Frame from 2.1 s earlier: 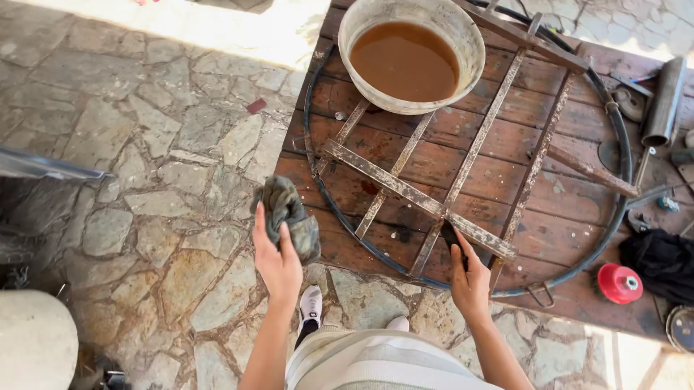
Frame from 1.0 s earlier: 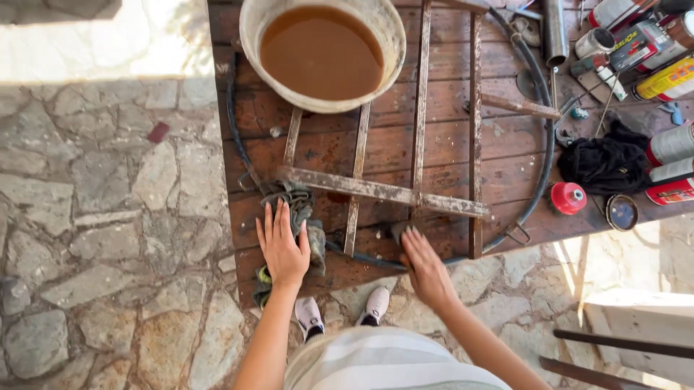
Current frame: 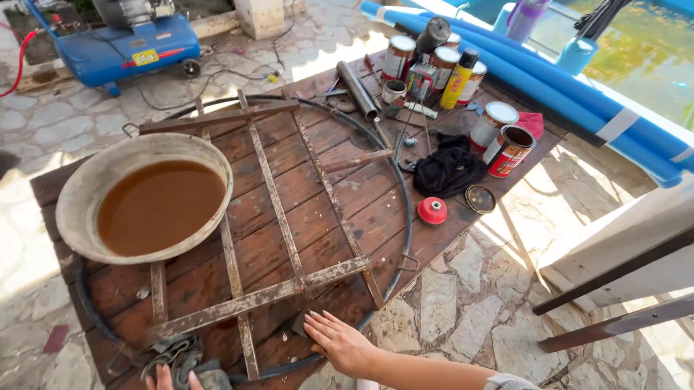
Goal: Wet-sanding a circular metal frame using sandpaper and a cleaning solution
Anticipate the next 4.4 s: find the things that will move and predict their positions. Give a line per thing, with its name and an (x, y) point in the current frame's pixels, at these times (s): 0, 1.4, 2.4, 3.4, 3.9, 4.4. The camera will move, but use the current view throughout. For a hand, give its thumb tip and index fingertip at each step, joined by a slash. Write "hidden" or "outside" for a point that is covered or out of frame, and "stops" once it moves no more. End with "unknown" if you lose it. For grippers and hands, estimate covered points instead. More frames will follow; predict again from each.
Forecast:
grey-green rag: (184, 365) (189, 383) (188, 383) (189, 377) (186, 379) (183, 378)
dark sandpaper sheet: (307, 325) (317, 330) (308, 309) (302, 309) (321, 357) (251, 367)
right hand: (312, 348)/(304, 325) (326, 358)/(310, 338) (308, 336)/(303, 310) (300, 334)/(298, 311) (330, 383)/(317, 363) outside/(248, 379)

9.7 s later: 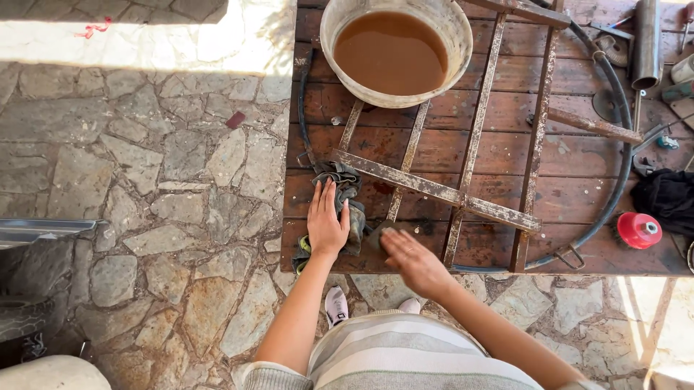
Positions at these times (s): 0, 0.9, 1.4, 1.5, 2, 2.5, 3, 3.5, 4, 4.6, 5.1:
grey-green rag: (339, 203) (341, 203) (396, 214) (395, 216) (413, 244) (429, 254) (379, 280) (318, 218) (322, 211) (319, 213) (316, 213)
dark sandpaper sheet: (385, 237) (447, 257) (509, 248) (515, 254) (548, 273) (577, 272) (567, 240) (448, 126) (398, 69) (450, 70) (546, 257)
left hand: (347, 201)/(335, 182) (345, 201)/(334, 183) (416, 235)/(405, 197) (414, 233)/(404, 199) (434, 269)/(425, 241) (468, 288)/(462, 243) (369, 280)/(356, 269) (332, 223)/(321, 220) (338, 226)/(330, 220) (334, 224)/(322, 218) (331, 222)/(312, 222)
right hand: (387, 260)/(380, 239) (443, 285)/(440, 261) (516, 258)/(509, 241) (523, 262)/(516, 247) (560, 282)/(545, 277) (592, 282)/(578, 271) (602, 235)/(572, 224) (464, 120)/(452, 112) (409, 83)/(399, 83) (465, 66)/(463, 60) (537, 279)/(556, 257)

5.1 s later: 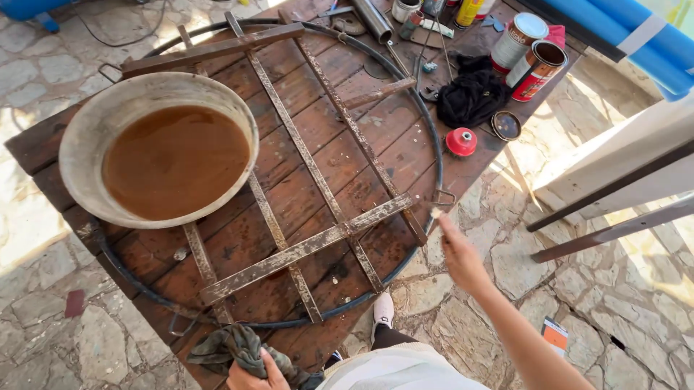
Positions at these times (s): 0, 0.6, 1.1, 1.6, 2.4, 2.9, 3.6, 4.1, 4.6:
dark sandpaper sheet: (434, 220) (422, 236) (411, 223) (422, 238) (414, 222) (416, 229) (413, 222) (422, 237) (414, 226)
left hand: (261, 347)/(245, 362) (251, 353)/(235, 365) (246, 354)/(230, 371) (245, 355)/(226, 370) (253, 354)/(234, 366) stops
right hand: (442, 241)/(439, 214) (412, 265)/(414, 229) (402, 249)/(404, 220) (418, 265)/(414, 241) (406, 248)/(406, 220) (408, 254)/(411, 228) (402, 244)/(406, 218) (415, 261)/(415, 235) (406, 254)/(409, 227)

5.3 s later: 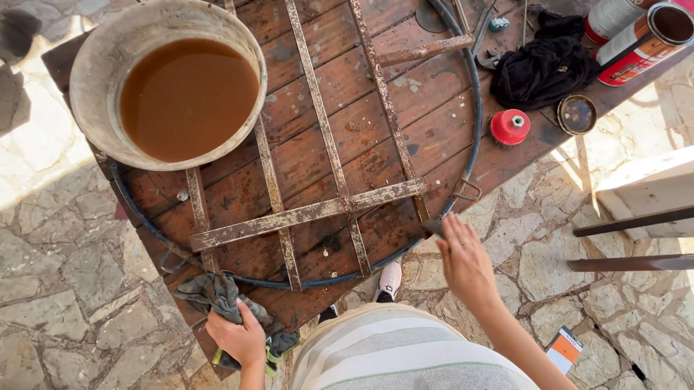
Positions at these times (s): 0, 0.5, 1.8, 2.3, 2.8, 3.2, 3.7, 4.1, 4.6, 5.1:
dark sandpaper sheet: (439, 227) (430, 219) (420, 208) (433, 233) (421, 208) (428, 224) (425, 216) (426, 217) (429, 215) (429, 228)
right hand: (437, 240)/(444, 218) (410, 247)/(420, 221) (404, 229)/(415, 205) (417, 262)/(425, 235) (403, 233)/(414, 206) (411, 251)/(420, 225) (410, 245)/(419, 217) (404, 256)/(418, 213) (413, 236)/(416, 212) (416, 250)/(419, 225)

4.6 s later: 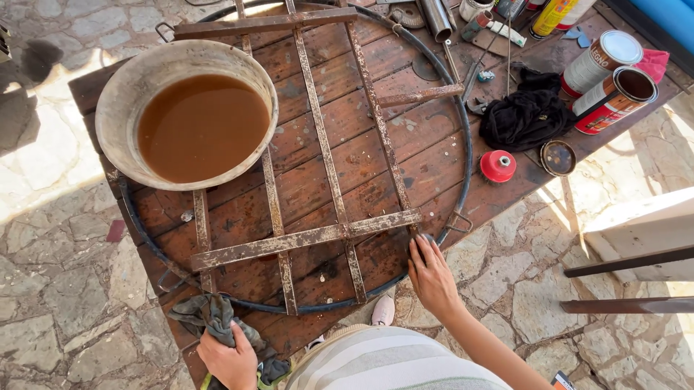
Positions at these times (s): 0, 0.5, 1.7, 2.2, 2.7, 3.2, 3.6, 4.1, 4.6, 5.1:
dark sandpaper sheet: (423, 244) (423, 256) (423, 254) (417, 237) (425, 261) (419, 240) (423, 257) (422, 246) (477, 247) (418, 238)
right hand: (408, 264)/(411, 241) (411, 278)/(414, 253) (408, 279)/(413, 253) (402, 258)/(408, 234) (412, 286)/(416, 258) (404, 263)/(409, 237) (409, 283)/(413, 256) (407, 269)/(411, 243) (465, 271)/(476, 244) (402, 265)/(408, 241)

